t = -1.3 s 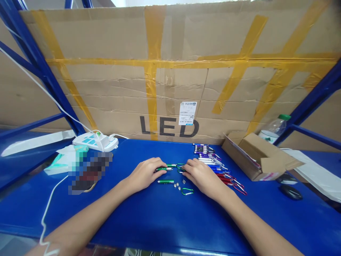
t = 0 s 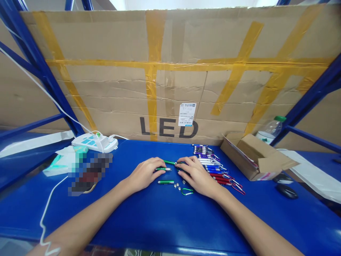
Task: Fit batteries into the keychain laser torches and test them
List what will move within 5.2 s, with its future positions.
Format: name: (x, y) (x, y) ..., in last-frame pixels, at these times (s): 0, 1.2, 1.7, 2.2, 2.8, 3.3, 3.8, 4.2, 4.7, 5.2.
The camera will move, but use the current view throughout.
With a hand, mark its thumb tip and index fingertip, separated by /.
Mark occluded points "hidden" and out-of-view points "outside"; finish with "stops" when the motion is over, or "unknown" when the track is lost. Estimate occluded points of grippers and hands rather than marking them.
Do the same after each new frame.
green carabiner with end cap: (179, 170) (179, 176) (183, 181) stops
right hand: (179, 171)/(174, 167) (176, 169)/(177, 175) (177, 169)/(177, 174) (178, 169)/(177, 172) (177, 167)/(177, 172) (175, 167)/(177, 174) (175, 168)/(177, 174) (175, 169)/(177, 175) (176, 170)/(177, 175) (179, 168)/(179, 173)

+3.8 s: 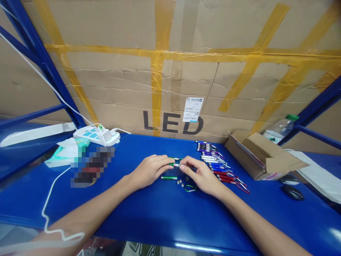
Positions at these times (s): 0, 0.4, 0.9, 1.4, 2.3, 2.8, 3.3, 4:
green carabiner with end cap: (187, 178) (187, 178) (188, 178) (187, 177) (186, 166) stops
left hand: (173, 166)/(176, 165) (172, 168)/(177, 164) (173, 168)/(176, 164) (172, 166)/(174, 165) (169, 164)/(170, 162) stops
right hand: (180, 164)/(181, 170) (180, 165)/(181, 171) (180, 166)/(181, 172) (183, 165)/(183, 169) (193, 165)/(195, 168) (193, 163)/(191, 162) (183, 170)/(179, 172) (187, 166)/(185, 168)

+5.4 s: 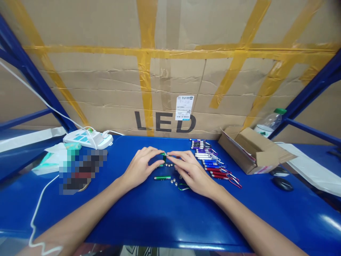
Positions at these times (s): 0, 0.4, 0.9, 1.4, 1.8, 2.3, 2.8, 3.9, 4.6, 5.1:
green laser torch barrel: (164, 155) (162, 155) (162, 158) (163, 160) (161, 161) (160, 163) (161, 165) (157, 155) (159, 157) (161, 160)
green carabiner with end cap: (170, 162) (169, 160) (174, 159) (174, 161) (173, 162) (174, 163) (174, 161) (180, 159) (180, 157) (175, 162)
left hand: (163, 161)/(164, 154) (164, 162)/(164, 156) (163, 159)/(165, 159) (164, 162)/(166, 159) (163, 163)/(164, 160) (165, 165)/(165, 164) (167, 167)/(169, 163) (160, 156)/(162, 152) (161, 159)/(167, 154) (164, 162)/(169, 157)
right hand: (177, 166)/(164, 156) (176, 165)/(164, 158) (175, 163)/(179, 163) (176, 161)/(171, 162) (174, 163)/(167, 157) (174, 165)/(169, 162) (175, 162)/(170, 160) (181, 160)/(179, 157) (182, 159)/(179, 156) (173, 158)/(176, 166)

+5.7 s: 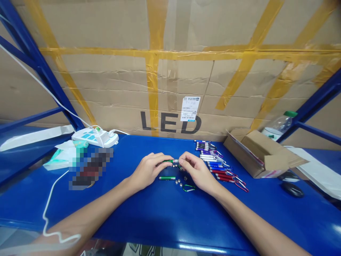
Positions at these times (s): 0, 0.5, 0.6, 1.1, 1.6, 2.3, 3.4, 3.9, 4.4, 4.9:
green laser torch barrel: (168, 161) (166, 158) (165, 156) (162, 154) (163, 156) (159, 156) (159, 159) stops
left hand: (171, 163)/(174, 162) (169, 159)/(172, 159) (168, 157)/(171, 156) (169, 154)/(168, 153) (169, 156)/(169, 156) (161, 157)/(162, 155) (160, 157)/(160, 158) (165, 162)/(163, 162) (166, 165)/(164, 165) (175, 181)/(172, 178)
right hand: (178, 158)/(181, 166) (183, 156)/(184, 162) (186, 155)/(187, 161) (190, 157)/(192, 161) (187, 157)/(187, 159) (182, 158)/(178, 160) (187, 160)/(184, 158) (186, 160)/(184, 160) (181, 165)/(183, 169) (180, 167)/(183, 171)

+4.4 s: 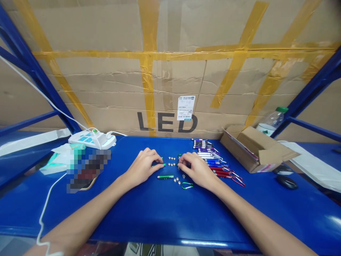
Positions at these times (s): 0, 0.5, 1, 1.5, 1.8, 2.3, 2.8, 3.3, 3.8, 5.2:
green laser torch barrel: (166, 177) (166, 177) (165, 179) (168, 180) (168, 181) (164, 181) (161, 183) stops
left hand: (164, 164)/(162, 164) (173, 179)/(171, 176) (171, 182)/(169, 179) (178, 186)/(179, 179) (177, 187)/(177, 181) (174, 185)/(174, 179) (175, 188)/(177, 182) (177, 190)/(182, 184) (178, 190)/(184, 188) (166, 161)/(165, 163)
right hand: (179, 163)/(181, 167) (178, 165)/(181, 169) (178, 164)/(181, 168) (181, 161)/(183, 164) (181, 160)/(184, 164) (182, 159)/(184, 163) (182, 159)/(184, 163) (181, 160)/(184, 165) (181, 160)/(183, 165) (185, 157)/(185, 161)

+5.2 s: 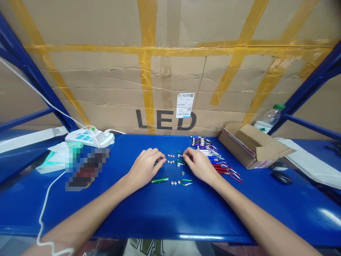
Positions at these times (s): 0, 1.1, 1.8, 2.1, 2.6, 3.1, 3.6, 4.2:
left hand: (166, 159)/(164, 161) (163, 161)/(162, 164) (160, 156)/(160, 159) (161, 156)/(160, 160) (159, 156)/(158, 159) (161, 158)/(159, 160) (169, 167)/(166, 169) (168, 166)/(165, 168)

